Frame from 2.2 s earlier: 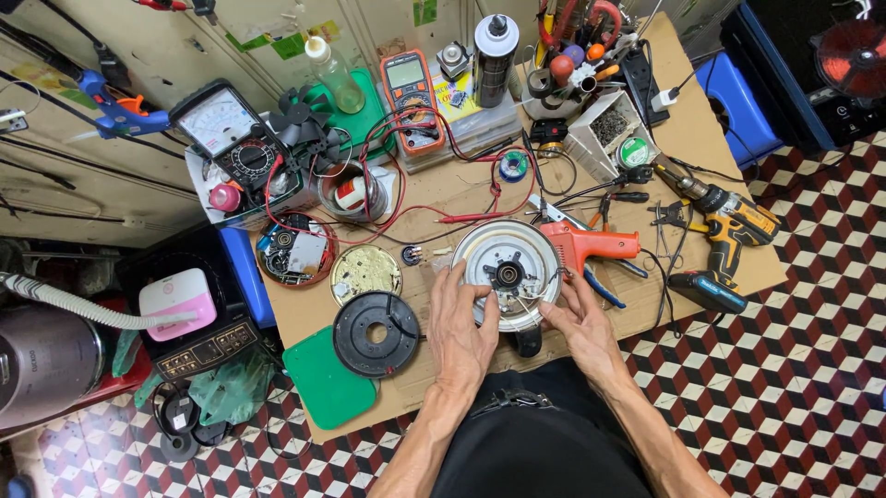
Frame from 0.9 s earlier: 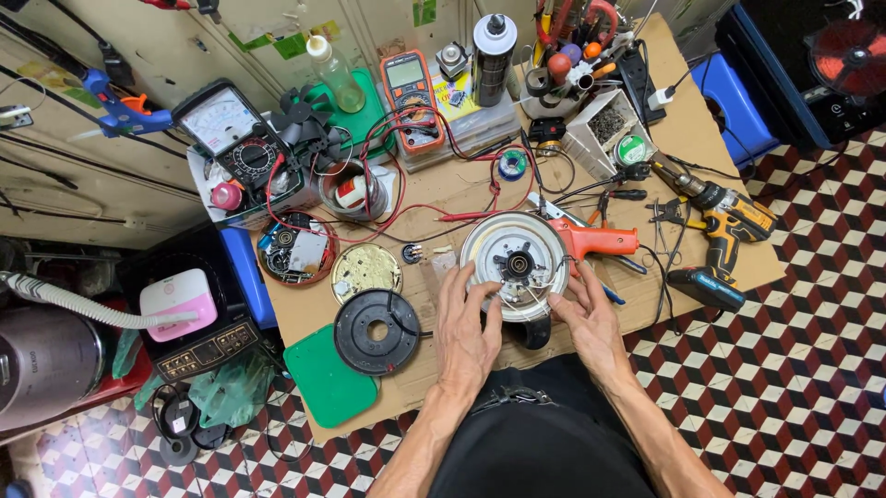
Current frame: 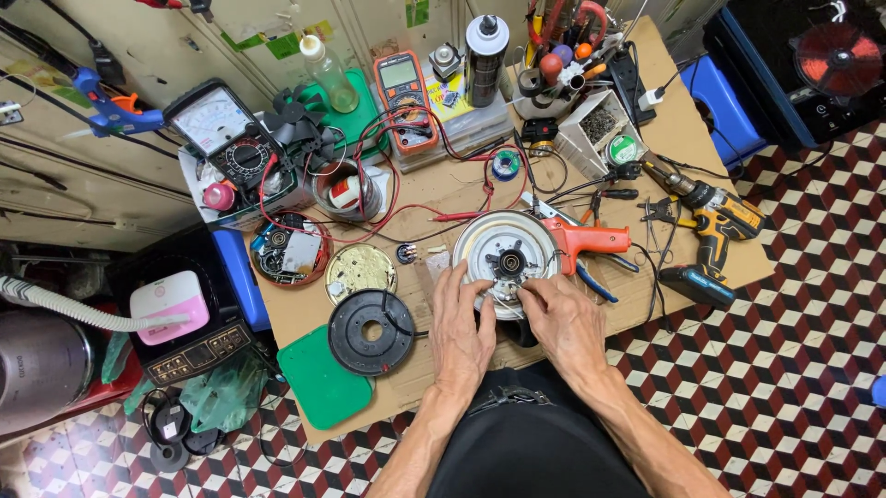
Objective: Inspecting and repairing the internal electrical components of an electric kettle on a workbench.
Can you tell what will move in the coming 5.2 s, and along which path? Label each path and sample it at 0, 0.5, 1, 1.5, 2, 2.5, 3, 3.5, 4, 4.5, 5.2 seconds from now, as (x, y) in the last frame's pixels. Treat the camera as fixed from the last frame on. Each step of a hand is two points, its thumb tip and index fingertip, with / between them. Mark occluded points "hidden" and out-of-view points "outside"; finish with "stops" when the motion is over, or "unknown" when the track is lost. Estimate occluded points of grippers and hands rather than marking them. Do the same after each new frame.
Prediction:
electric kettle with exposed metal underside and black handle: (507, 266) (506, 269) (510, 259) (514, 252) (516, 251) (518, 248) (504, 258) (490, 276) (495, 281) (499, 281) (502, 267)
left hand: (489, 302)/(486, 283) (466, 291)/(476, 267) (477, 275)/(485, 249) (504, 293)/(494, 259) (504, 289)/(495, 254) (504, 289)/(498, 255) (478, 296)/(478, 260) (465, 316)/(457, 295) (486, 310)/(474, 303) (488, 309)/(480, 302) (492, 293)/(487, 287)
right hand: (523, 295)/(527, 288) (515, 296)/(512, 271) (511, 289)/(515, 265) (521, 283)/(516, 260) (524, 281)/(517, 261) (522, 278)/(518, 260) (528, 271)/(525, 249) (511, 275)/(511, 244) (511, 276)/(510, 242) (512, 277)/(511, 240) (517, 263)/(518, 231)

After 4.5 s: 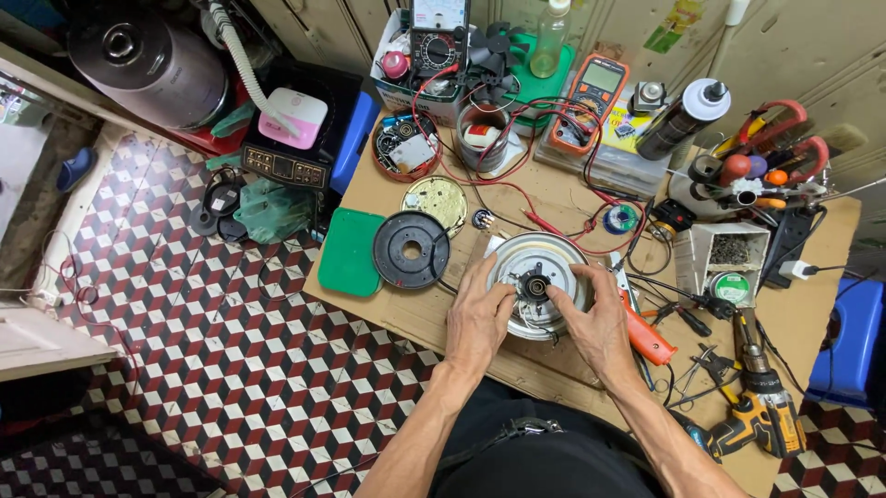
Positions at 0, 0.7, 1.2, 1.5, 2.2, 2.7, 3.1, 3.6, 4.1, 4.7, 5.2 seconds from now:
electric kettle with exposed metal underside and black handle: (537, 286) (548, 280) (554, 277) (552, 282) (542, 289) (548, 294) (534, 271) (519, 255) (527, 263) stops
left hand: (510, 299)/(509, 288) (523, 291)/(524, 283) (528, 287)/(528, 276) (532, 285)/(533, 274) (499, 340)/(498, 324) (500, 322)/(507, 309) (495, 290)/(483, 265) (478, 263)/(463, 239) (499, 278)/(494, 255) (516, 295)/(511, 272) (525, 295)/(521, 270)
right hand: (550, 292)/(573, 267) (563, 287)/(584, 266) (568, 283)/(586, 267) (566, 287)/(585, 270) (559, 294)/(578, 270) (594, 297)/(589, 275) (579, 284)/(575, 256) (566, 264)/(561, 237) (580, 256)/(563, 232) (579, 259)/(566, 233) (577, 295)/(579, 280)

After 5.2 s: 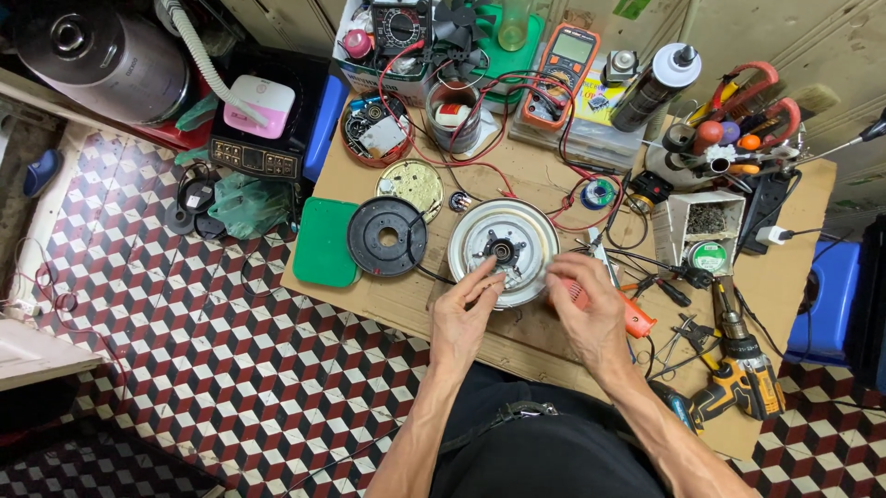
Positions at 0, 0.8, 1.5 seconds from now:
electric kettle with exposed metal underside and black handle: (503, 253) (484, 251) (514, 253)
left hand: (500, 285)/(496, 260) (501, 301)/(499, 256) (475, 278)/(465, 246)
right hand: (551, 283)/(553, 267) (511, 302)/(515, 304) (560, 287)/(552, 291)

